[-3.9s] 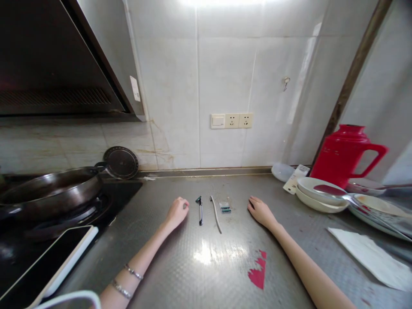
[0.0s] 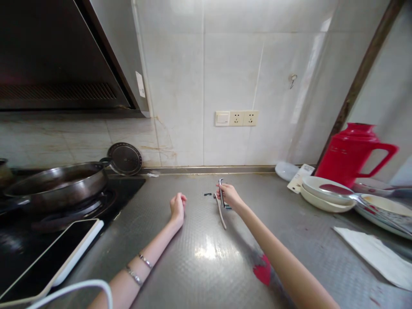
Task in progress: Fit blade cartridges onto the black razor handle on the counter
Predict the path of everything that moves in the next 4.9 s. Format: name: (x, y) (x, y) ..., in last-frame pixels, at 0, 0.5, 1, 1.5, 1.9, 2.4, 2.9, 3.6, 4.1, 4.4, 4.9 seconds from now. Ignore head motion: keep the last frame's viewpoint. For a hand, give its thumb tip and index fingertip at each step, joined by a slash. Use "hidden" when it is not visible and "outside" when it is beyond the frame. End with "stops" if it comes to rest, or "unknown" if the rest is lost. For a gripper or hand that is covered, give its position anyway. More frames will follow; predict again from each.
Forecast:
black and silver razor handle: (221, 194) (217, 194) (206, 191) (205, 191) (205, 191) (206, 192) (204, 185) (208, 185) (210, 186) stops
white toothbrush: (220, 212) (220, 212) (220, 212) (218, 207) (219, 208) (229, 179) (234, 158) (228, 174) stops
right hand: (217, 184)/(216, 186) (215, 190)/(217, 190) (223, 190)/(222, 187) (219, 208)/(217, 201) (220, 208)/(216, 200) (234, 186)/(228, 181) (239, 162)/(232, 159) (234, 178)/(226, 175) stops

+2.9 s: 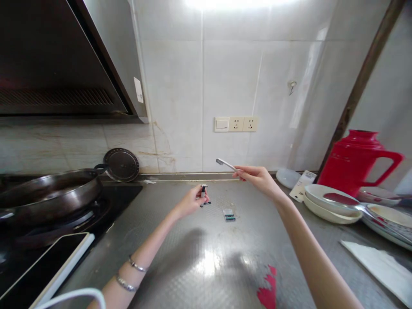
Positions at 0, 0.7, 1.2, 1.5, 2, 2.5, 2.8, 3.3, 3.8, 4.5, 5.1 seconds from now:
black and silver razor handle: (203, 195) (207, 195) (209, 197) stops
white toothbrush: (234, 169) (229, 187) (229, 187) (230, 187) (231, 188) (232, 186) (233, 189) (237, 186) (238, 191) (236, 187) (233, 190)
left hand: (208, 198)/(207, 196) (209, 201)/(212, 201) (211, 201)/(215, 203) stops
right hand: (239, 172)/(232, 168) (235, 189)/(227, 186) (233, 189)/(225, 186) (234, 190)/(226, 186) (236, 190)/(227, 186) (237, 189)/(228, 186) (240, 191)/(230, 188) (242, 191)/(232, 186) (242, 195)/(233, 190) (240, 191)/(230, 187) (239, 192)/(229, 188)

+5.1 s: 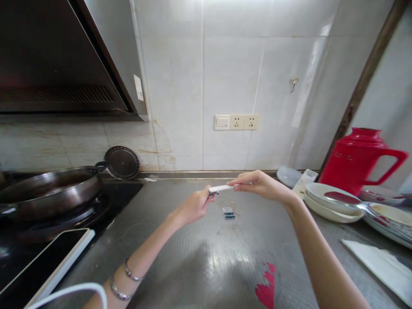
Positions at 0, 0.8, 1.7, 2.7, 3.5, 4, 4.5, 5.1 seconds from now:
white toothbrush: (231, 186) (232, 185) (230, 184) (236, 186) (234, 176) (231, 183) (225, 189) (220, 191)
left hand: (213, 198)/(215, 200) (212, 197)/(215, 198) (212, 197)/(215, 197) (211, 197)/(215, 199) (212, 198)/(214, 198) (215, 198)/(211, 190) (218, 198)/(213, 192) (218, 198)/(212, 194)
right hand: (237, 189)/(228, 185) (239, 189)/(229, 185) (237, 187)/(227, 183) (241, 190)/(231, 185) (241, 182)/(232, 174) (235, 191)/(230, 176) (224, 196)/(222, 182) (222, 199)/(221, 184)

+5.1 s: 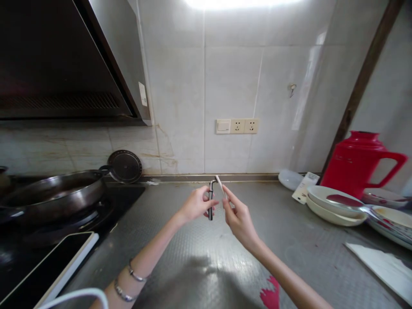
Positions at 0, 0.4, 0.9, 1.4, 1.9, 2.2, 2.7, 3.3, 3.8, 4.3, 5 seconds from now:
white toothbrush: (223, 194) (224, 196) (222, 200) (225, 196) (223, 198) (226, 197) (219, 199) (224, 194) (221, 198) (221, 202) (225, 202)
right hand: (225, 202)/(224, 187) (224, 205)/(222, 190) (222, 207)/(223, 190) (223, 205)/(224, 190) (223, 204)/(223, 190) (224, 204)/(224, 189) (219, 206)/(219, 190) (221, 204)/(222, 187) (222, 202)/(222, 188) (222, 207)/(221, 191) (224, 212)/(226, 193)

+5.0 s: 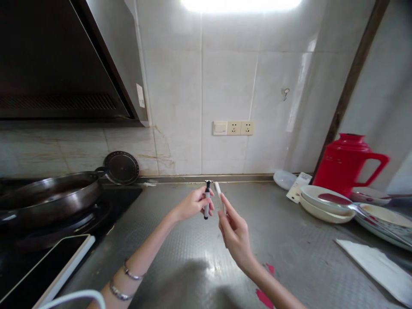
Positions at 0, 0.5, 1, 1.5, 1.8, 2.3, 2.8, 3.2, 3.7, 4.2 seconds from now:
black and silver razor handle: (207, 200) (211, 203) (210, 204) (213, 203) (214, 203) (212, 200) (205, 192) (206, 194) (204, 192) (201, 193)
white toothbrush: (222, 202) (224, 199) (223, 203) (236, 198) (227, 197) (225, 197) (222, 195) (219, 193) (219, 194) (222, 198)
left hand: (215, 199)/(214, 198) (218, 202)/(217, 201) (218, 202)/(217, 201) (216, 193)/(221, 201) (216, 191)/(220, 204) (214, 189)/(217, 203) (207, 183)/(209, 197) (207, 184)/(210, 199) (205, 183)/(208, 197) (206, 188)/(206, 192)
right hand: (221, 212)/(223, 193) (223, 210)/(225, 193) (224, 212)/(224, 195) (235, 206)/(236, 189) (230, 211)/(225, 192) (228, 211)/(222, 194) (227, 207)/(220, 191) (223, 205)/(217, 189) (221, 206)/(216, 189) (222, 204)/(219, 193)

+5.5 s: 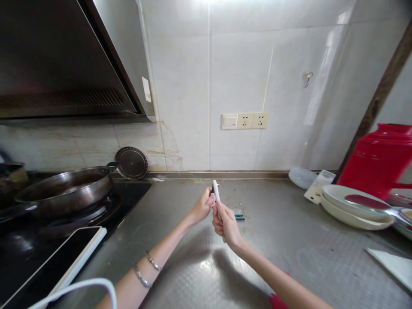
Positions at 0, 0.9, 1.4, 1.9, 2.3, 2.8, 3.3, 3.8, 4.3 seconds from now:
black and silver razor handle: (211, 194) (212, 195) (213, 192) (213, 191) (212, 192) (214, 191) (205, 188) (219, 197) (216, 198)
white toothbrush: (219, 206) (218, 209) (221, 204) (219, 209) (219, 209) (222, 206) (230, 180) (243, 188) (241, 197)
left hand: (217, 196)/(216, 196) (216, 194)/(216, 196) (216, 194)/(217, 196) (218, 193)/(217, 196) (218, 193)/(216, 196) (219, 192)/(217, 195) (210, 186)/(209, 189) (224, 198)/(228, 199) (223, 199)/(228, 196)
right hand: (218, 202)/(217, 215) (219, 203)/(216, 218) (220, 203)/(218, 218) (220, 204)/(218, 220) (221, 203)/(218, 219) (220, 205)/(218, 220) (233, 184)/(225, 179) (248, 194)/(236, 185) (246, 198)/(232, 195)

